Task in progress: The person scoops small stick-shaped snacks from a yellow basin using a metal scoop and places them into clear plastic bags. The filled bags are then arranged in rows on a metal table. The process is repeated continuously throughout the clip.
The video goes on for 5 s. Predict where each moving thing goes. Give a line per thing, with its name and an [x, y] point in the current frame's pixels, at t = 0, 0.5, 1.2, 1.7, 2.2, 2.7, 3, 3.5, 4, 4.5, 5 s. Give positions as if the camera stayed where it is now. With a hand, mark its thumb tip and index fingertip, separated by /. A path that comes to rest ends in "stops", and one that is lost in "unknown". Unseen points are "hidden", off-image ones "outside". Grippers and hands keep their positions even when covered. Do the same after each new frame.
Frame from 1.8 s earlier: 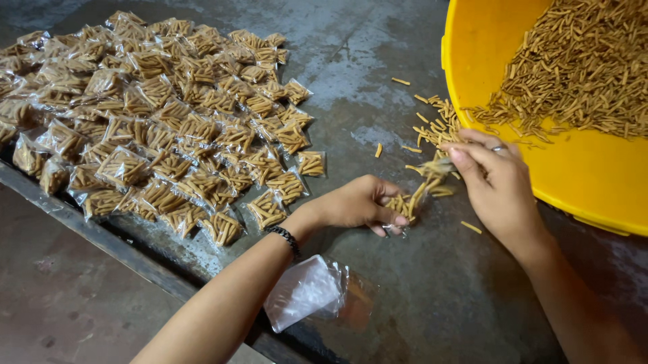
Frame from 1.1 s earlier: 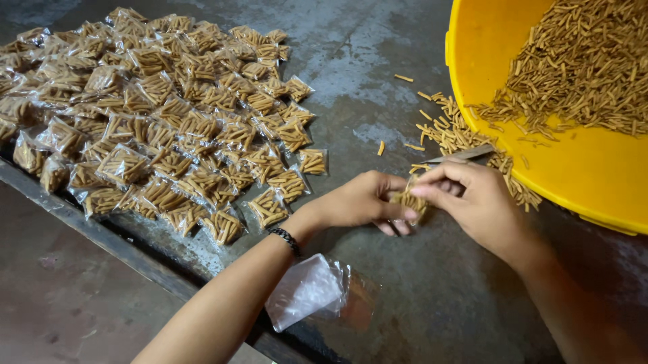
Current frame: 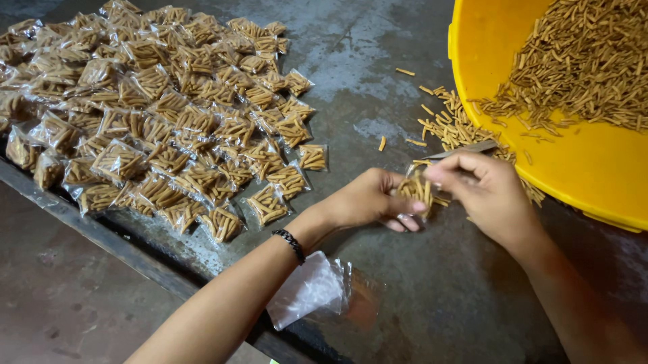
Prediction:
metal scoop: [466, 150] [466, 150] [466, 150] [466, 150] [466, 150] [454, 164] [459, 167] [448, 165] [456, 153] [438, 165] [459, 153]
small clear plastic snack bag: [416, 192] [449, 199] [419, 152] [422, 170] [330, 98] hidden hidden hidden hidden hidden hidden
small clear plastic snack bag: hidden hidden hidden hidden hidden hidden hidden [368, 275] [361, 241] [369, 216] [369, 174]
left hand: [425, 210]/[427, 208] [401, 139]/[428, 154] [414, 168]/[408, 154] [412, 165]/[429, 149] [316, 100]/[328, 82] [290, 158]/[319, 177] [334, 288]/[335, 235] [351, 296]/[368, 254] [355, 251]/[366, 239] [360, 233]/[364, 230] [369, 167]/[370, 170]
right hand: [432, 173]/[430, 178] [470, 184]/[470, 181] [422, 167]/[432, 169] [433, 161]/[437, 174] [401, 183]/[394, 189] [468, 156]/[453, 144] [484, 163]/[481, 157] [450, 187]/[455, 167] [476, 153]/[478, 153] [463, 171]/[456, 168] [467, 164]/[472, 159]

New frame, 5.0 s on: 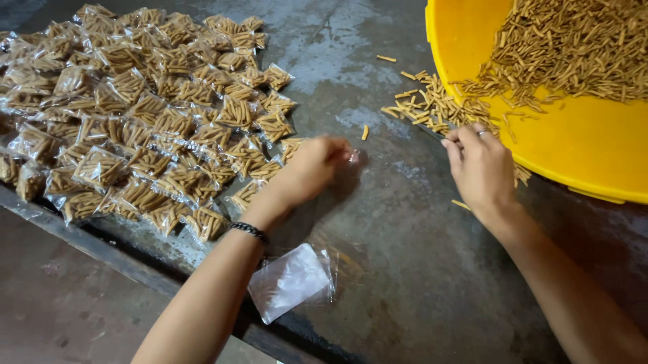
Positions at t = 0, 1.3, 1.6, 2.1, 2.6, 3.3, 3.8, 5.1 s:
metal scoop: [435, 134] [392, 152] [396, 150] [395, 157] [443, 115] [420, 135] [426, 131] [426, 131]
small clear plastic snack bag: [350, 162] [369, 193] [375, 194] [380, 181] [389, 188] [384, 187] [391, 186] [393, 184]
left hand: [350, 155]/[351, 158] [381, 184]/[382, 177] [387, 185]/[395, 171] [386, 196]/[400, 158] [389, 211]/[395, 194] [400, 192]/[402, 187] [397, 213]/[397, 206] [387, 201]/[387, 197]
right hand: [448, 145]/[451, 140] [400, 166]/[398, 168] [406, 167]/[398, 167] [420, 160]/[407, 165] [473, 111]/[461, 120] [426, 138]/[424, 129] [404, 161]/[395, 163] [409, 158]/[403, 168]

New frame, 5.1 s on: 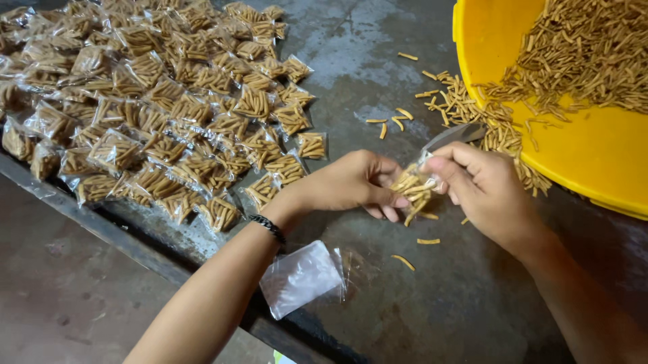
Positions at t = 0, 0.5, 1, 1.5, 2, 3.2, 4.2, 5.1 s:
small clear plastic snack bag: [415, 188] [413, 198] [412, 197] [462, 190] [418, 201] [418, 188] [415, 176] [432, 170]
left hand: [407, 205]/[407, 201] [420, 220]/[418, 207] [419, 206]/[433, 162] [379, 117]/[417, 120] [420, 207]/[410, 199] [425, 199]/[441, 205] [414, 170]/[415, 158] [430, 183]/[439, 158]
right hand: [434, 162]/[425, 173] [429, 177]/[415, 163] [421, 182]/[415, 149] [444, 185]/[451, 190] [422, 189]/[427, 194] [434, 164]/[432, 165] [429, 162]/[426, 166] [446, 152]/[441, 166]

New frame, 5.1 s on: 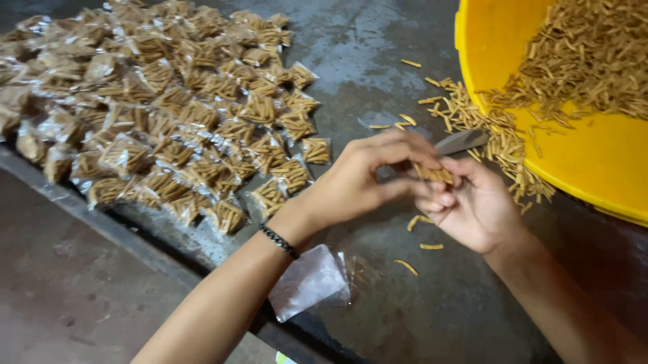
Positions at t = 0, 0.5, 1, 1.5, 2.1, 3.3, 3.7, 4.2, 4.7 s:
metal scoop: [461, 142] [461, 142] [457, 146] [458, 156] [491, 162] [367, 142] [472, 126] [454, 152] [441, 175]
small clear plastic snack bag: [433, 175] [241, 120] hidden hidden hidden hidden hidden hidden hidden
small clear plastic snack bag: hidden hidden hidden [365, 234] [351, 206] [379, 207] [386, 190] [398, 180] [411, 194]
left hand: [431, 188]/[440, 163] [241, 107]/[230, 113] [352, 264]/[359, 243] [359, 237]/[363, 229] [339, 219]/[342, 223] [374, 206]/[377, 204] [381, 190]/[388, 176] [381, 184]/[388, 167] [397, 198]/[406, 184]
right hand: [447, 157]/[442, 171] [450, 151]/[451, 174] [496, 152]/[486, 128] [489, 168]/[480, 179] [504, 175]/[505, 170] [384, 149]/[383, 146] [485, 137]/[483, 137] [481, 160]/[479, 159] [459, 184]/[451, 181]

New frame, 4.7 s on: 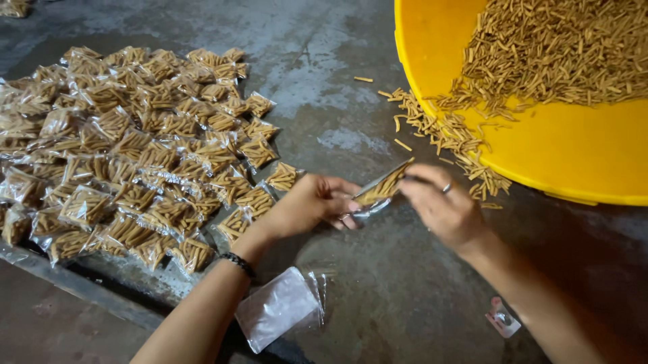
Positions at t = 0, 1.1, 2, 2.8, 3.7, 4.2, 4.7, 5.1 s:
metal scoop: [385, 183] [407, 202] [425, 153] stops
small clear plastic snack bag: [369, 203] [386, 238] [368, 215] [368, 214] [385, 226] [399, 255] [377, 216] [383, 197]
left hand: [355, 209]/[364, 195] [389, 259]/[396, 238] [376, 231]/[375, 178] [383, 226]/[386, 189] [389, 242]/[389, 241] [321, 177]/[376, 161] [385, 222]/[379, 207] [378, 195]/[372, 184]
right hand: [408, 188]/[400, 187] [433, 175]/[431, 192] [371, 216]/[366, 202] [416, 170]/[408, 158] [396, 200]/[379, 190] [405, 225]/[417, 227] [385, 202]/[386, 205] [388, 195]/[391, 190]

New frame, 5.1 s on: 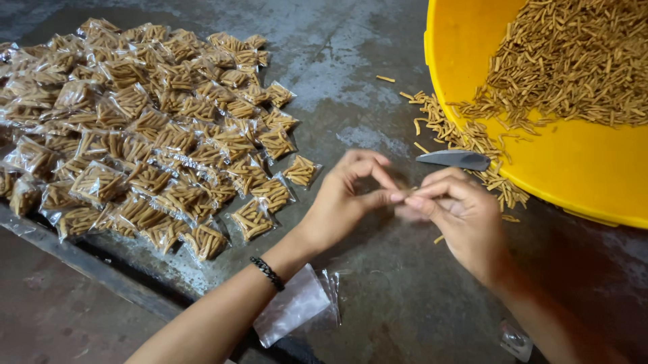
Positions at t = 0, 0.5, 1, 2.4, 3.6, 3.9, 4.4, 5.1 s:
metal scoop: [455, 160] [455, 160] [455, 160] [594, 266] [507, 159] [553, 129] [458, 163] [472, 152]
small clear plastic snack bag: [407, 200] [404, 185] [343, 136] hidden hidden hidden hidden hidden
small clear plastic snack bag: hidden hidden hidden hidden [362, 190] [349, 186] [362, 176] [369, 184]
left hand: [403, 198]/[397, 186] [394, 187]/[394, 169] [342, 142]/[331, 135] [377, 215]/[380, 201] [351, 189]/[368, 181] [340, 188]/[354, 187] [346, 172]/[359, 164] [371, 167]/[374, 153]
right hand: [412, 199]/[415, 195] [411, 193]/[421, 208] [441, 170]/[435, 188] [612, 283]/[599, 276] [526, 172]/[522, 158] [561, 144]/[563, 137] [484, 180]/[472, 171] [494, 171]/[498, 165]

